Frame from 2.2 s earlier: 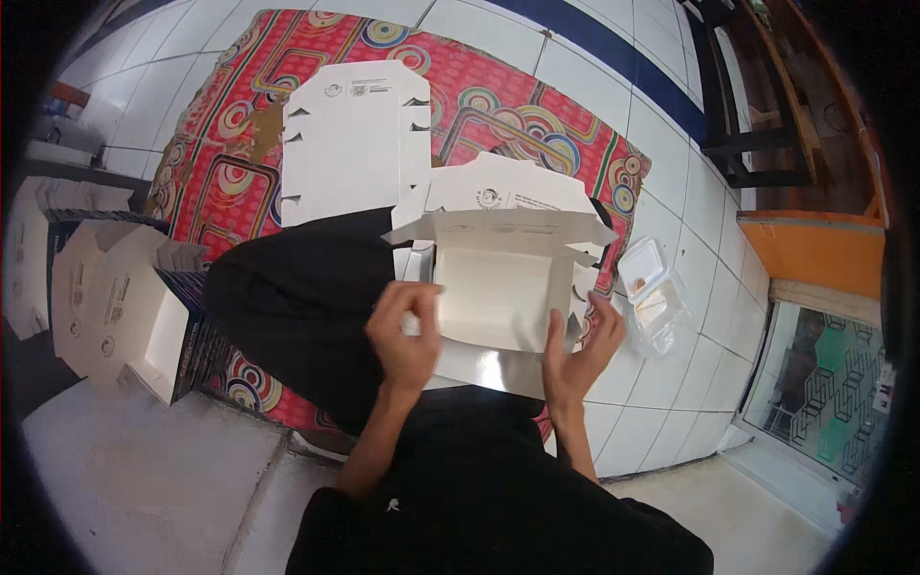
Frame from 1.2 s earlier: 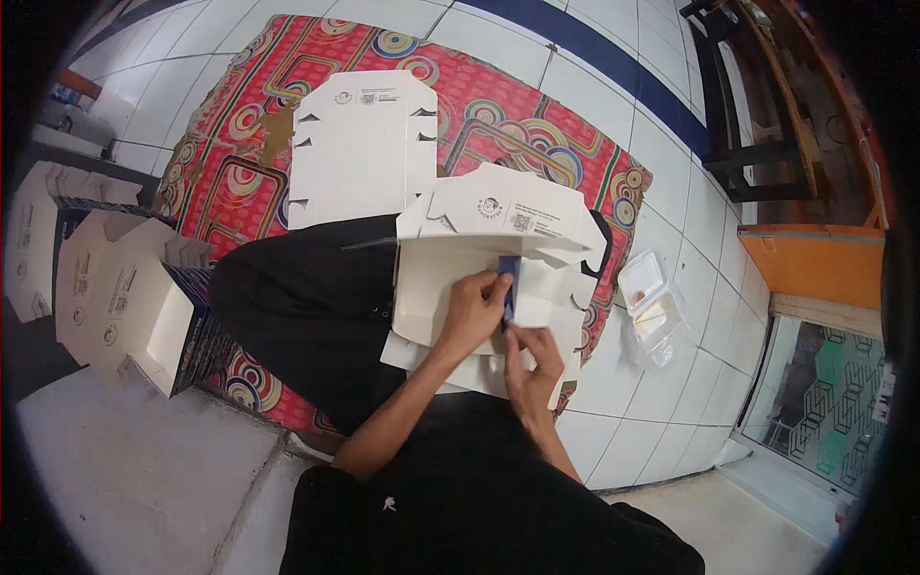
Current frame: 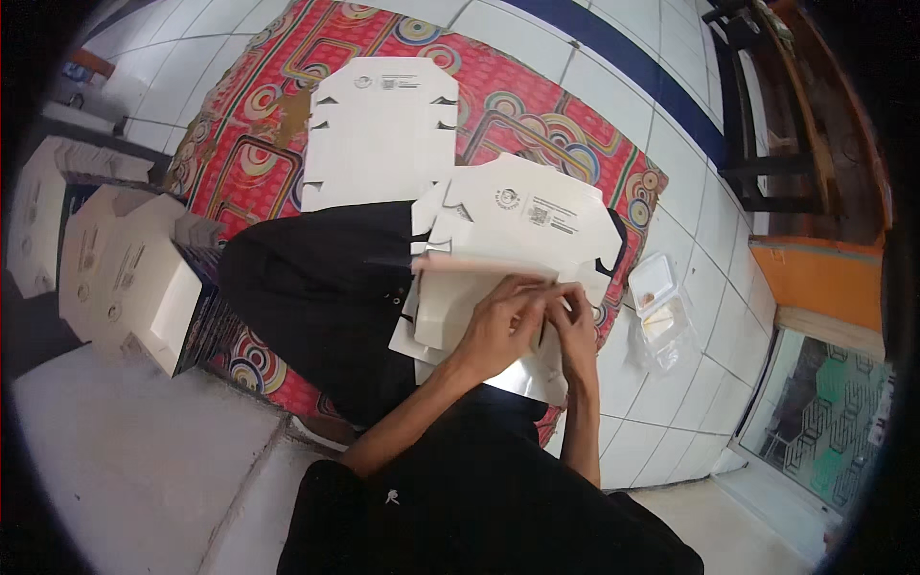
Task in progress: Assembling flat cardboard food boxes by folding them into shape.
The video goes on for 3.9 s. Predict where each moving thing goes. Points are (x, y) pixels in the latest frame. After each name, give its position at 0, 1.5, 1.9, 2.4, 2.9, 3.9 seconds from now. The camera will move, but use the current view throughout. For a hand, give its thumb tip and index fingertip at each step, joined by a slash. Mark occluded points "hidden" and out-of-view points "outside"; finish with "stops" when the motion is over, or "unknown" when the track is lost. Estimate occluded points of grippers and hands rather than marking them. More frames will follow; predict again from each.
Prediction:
white and blue cardboard food box: (479, 298) (527, 262) (528, 257) (538, 259) (532, 273) (157, 324)
left hand: (536, 308)/(541, 300) (490, 249)/(484, 246) (498, 262)/(484, 244) (486, 277)/(476, 235) (469, 287)/(452, 244) (133, 327)/(136, 328)
right hand: (546, 298)/(549, 290) (577, 289)/(572, 287) (580, 290)/(575, 299) (578, 315)/(599, 279) (594, 317)/(599, 306) (267, 281)/(253, 255)

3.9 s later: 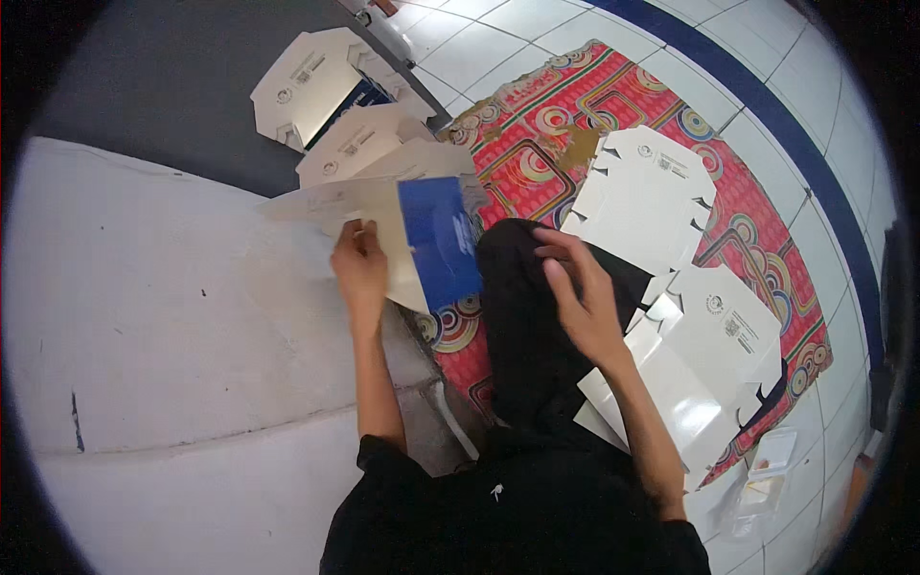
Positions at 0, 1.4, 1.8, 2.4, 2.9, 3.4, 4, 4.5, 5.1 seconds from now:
white and blue cardboard food box: (402, 234) (384, 192) (377, 197) (387, 200) (389, 204) (399, 204) (397, 196) (403, 201) (403, 201)
left hand: (379, 221)/(379, 225) (443, 192)/(433, 207) (430, 196)/(414, 199) (448, 229)/(428, 233) (443, 229)/(432, 234) (373, 221)/(370, 212) (368, 236)/(357, 223) (621, 349)/(621, 325) (632, 373)/(639, 339)
right hand: (548, 268)/(543, 241) (452, 200)/(455, 199) (448, 217)/(447, 207) (454, 221)/(452, 207) (454, 225)/(450, 201) (451, 211)/(458, 202) (452, 219)/(465, 211) (710, 421)/(714, 415) (687, 446)/(723, 440)

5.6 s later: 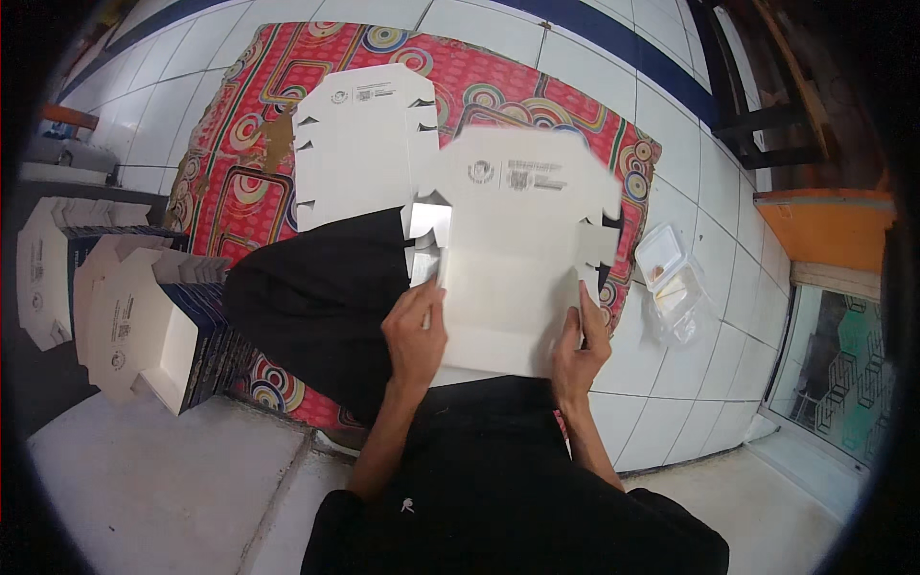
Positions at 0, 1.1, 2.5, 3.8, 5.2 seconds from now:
white and blue cardboard food box: (512, 259) (563, 269) (533, 269) (473, 274) (479, 301)
left hand: (444, 296)/(440, 279) (456, 283)/(451, 257) (469, 253)/(464, 252) (508, 250)/(502, 267) (531, 288)/(526, 305)
right hand: (567, 316)/(580, 283) (530, 255)/(528, 240) (480, 295)/(481, 286) (542, 320)/(573, 297) (554, 264)/(560, 257)

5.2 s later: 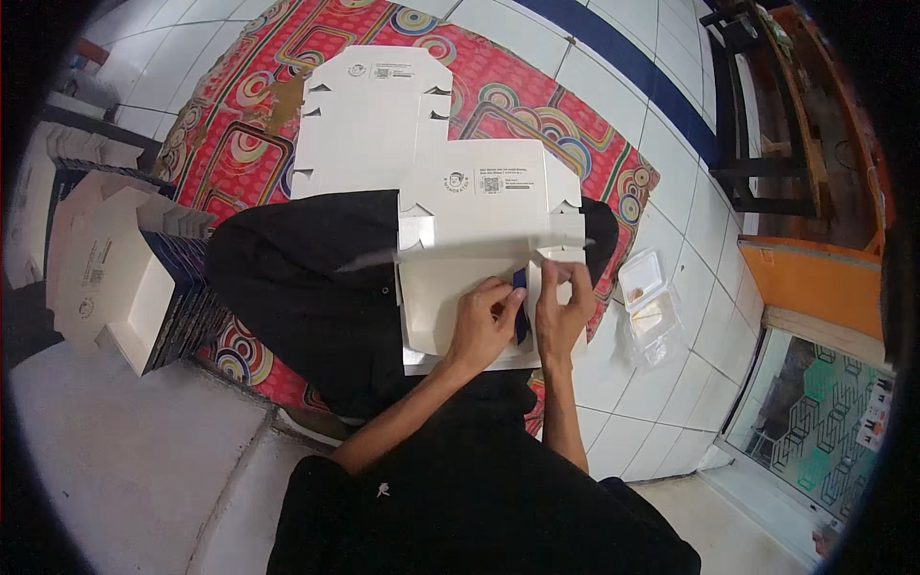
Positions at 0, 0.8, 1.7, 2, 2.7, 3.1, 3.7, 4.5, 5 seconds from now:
white and blue cardboard food box: (467, 295) (484, 274) (527, 255) (527, 250) (537, 246) (536, 277) (439, 262) (105, 286) (106, 286)
left hand: (520, 290)/(511, 305) (541, 305)/(544, 298) (482, 237)/(496, 231) (484, 237)/(492, 233) (479, 271)/(502, 229) (477, 254)/(466, 241) (355, 264)/(341, 241) (105, 339)/(105, 344) (107, 341)/(103, 342)
right hand: (546, 269)/(553, 263) (555, 282)/(556, 275) (601, 272)/(577, 276) (594, 282)/(581, 268) (581, 296)/(580, 273) (563, 303)/(591, 290) (533, 246)/(539, 219) (166, 248)/(159, 239) (151, 246)/(151, 233)

